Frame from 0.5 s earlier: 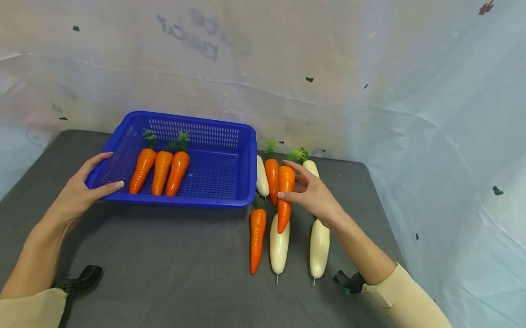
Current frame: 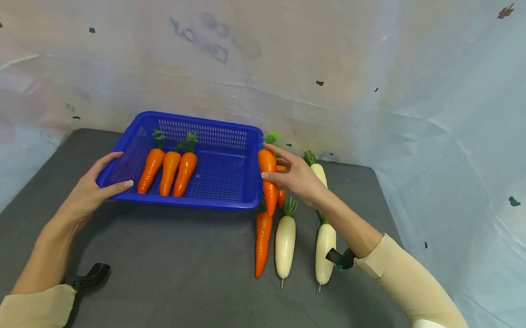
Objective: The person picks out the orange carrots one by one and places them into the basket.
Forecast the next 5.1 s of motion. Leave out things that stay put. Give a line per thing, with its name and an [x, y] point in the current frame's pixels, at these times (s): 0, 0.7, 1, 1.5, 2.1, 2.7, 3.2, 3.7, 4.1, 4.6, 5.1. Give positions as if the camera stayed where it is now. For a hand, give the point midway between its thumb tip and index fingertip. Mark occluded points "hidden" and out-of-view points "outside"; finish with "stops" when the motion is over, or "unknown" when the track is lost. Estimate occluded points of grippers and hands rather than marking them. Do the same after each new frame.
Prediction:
orange carrot with green top: [269, 179] [242, 161] [231, 157] [215, 163] [204, 172] stops
right hand: [259, 160] [231, 146] [221, 145] [205, 152] [194, 162] [198, 158] [216, 147] [243, 146] [261, 150] [280, 157] [281, 166]

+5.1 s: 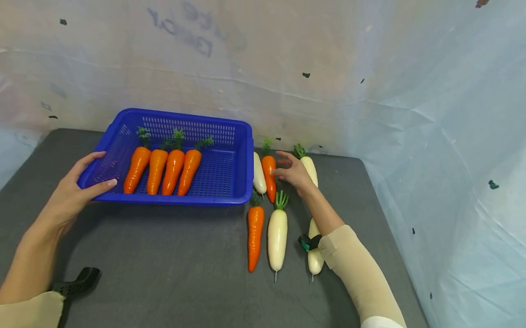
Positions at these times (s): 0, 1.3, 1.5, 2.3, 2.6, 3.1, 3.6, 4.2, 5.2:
orange carrot with green top: [270, 177] [270, 173] [271, 173] [277, 160] [276, 154] [257, 149] [232, 152] [217, 158] [206, 169]
right hand: [271, 161] [264, 164] [264, 163] [275, 148] [273, 141] [252, 135] [226, 138] [210, 144] [198, 159]

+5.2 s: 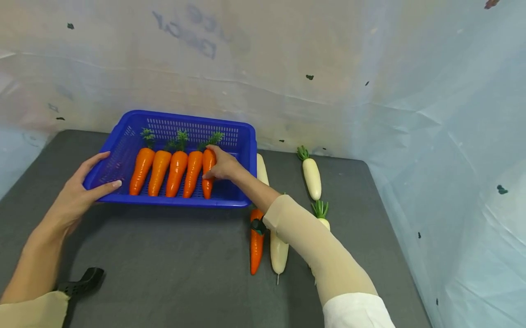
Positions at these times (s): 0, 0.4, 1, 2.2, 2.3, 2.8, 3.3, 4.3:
orange carrot with green top: [256, 240] [256, 240] [256, 240] [256, 240] [256, 240] [256, 240] [250, 245] [243, 253]
right hand: [201, 161] [201, 162] [207, 150] [249, 179] [252, 183] [254, 210] [243, 226] [236, 237]

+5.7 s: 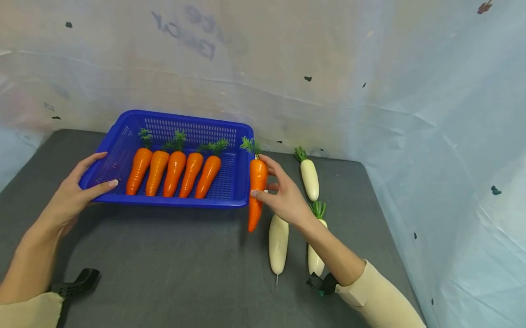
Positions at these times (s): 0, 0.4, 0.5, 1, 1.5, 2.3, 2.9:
orange carrot with green top: [257, 192] [247, 179] [244, 175] [234, 165] [220, 163] [217, 170] [225, 174]
right hand: [251, 174] [240, 161] [236, 157] [225, 151] [215, 153] [214, 157] [217, 147]

